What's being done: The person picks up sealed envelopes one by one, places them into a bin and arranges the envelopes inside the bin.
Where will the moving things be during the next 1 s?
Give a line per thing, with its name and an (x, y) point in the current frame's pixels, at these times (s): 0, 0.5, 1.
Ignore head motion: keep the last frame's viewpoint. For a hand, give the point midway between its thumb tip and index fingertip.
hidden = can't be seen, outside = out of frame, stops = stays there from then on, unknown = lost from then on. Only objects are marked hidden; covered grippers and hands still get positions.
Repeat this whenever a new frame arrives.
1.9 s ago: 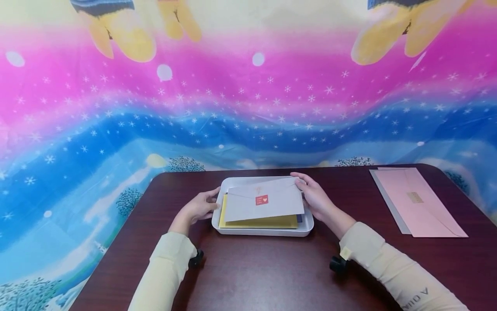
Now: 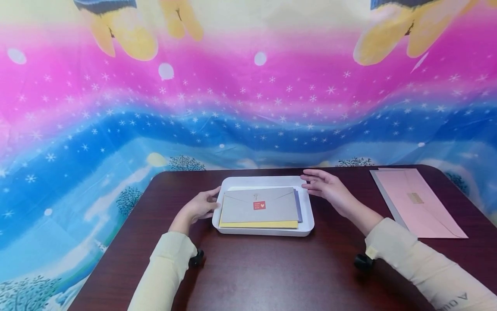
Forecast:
right hand: (310, 178) (325, 175) (357, 175)

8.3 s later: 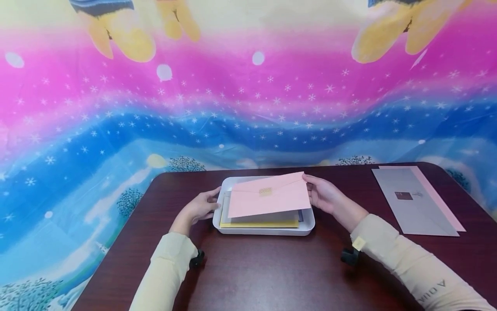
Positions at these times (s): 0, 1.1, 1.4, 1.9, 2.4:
pink envelope with plain gold seal: (268, 196) (261, 204) stops
right hand: (302, 176) (301, 183) (305, 184) (313, 178) (333, 175)

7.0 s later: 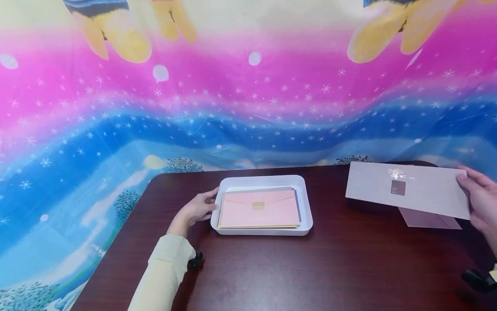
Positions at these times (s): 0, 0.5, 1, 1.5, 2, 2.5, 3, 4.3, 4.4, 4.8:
gray envelope with brown sticker: (405, 189) (380, 180) (344, 184) (312, 187) (283, 195) (266, 200) (260, 206) stops
right hand: (460, 170) (427, 159) unknown

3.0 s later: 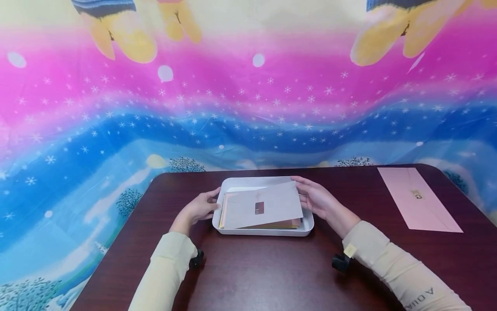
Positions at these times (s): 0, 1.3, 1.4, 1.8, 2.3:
right hand: (296, 181) (306, 178) (309, 177) (320, 173) (351, 175)

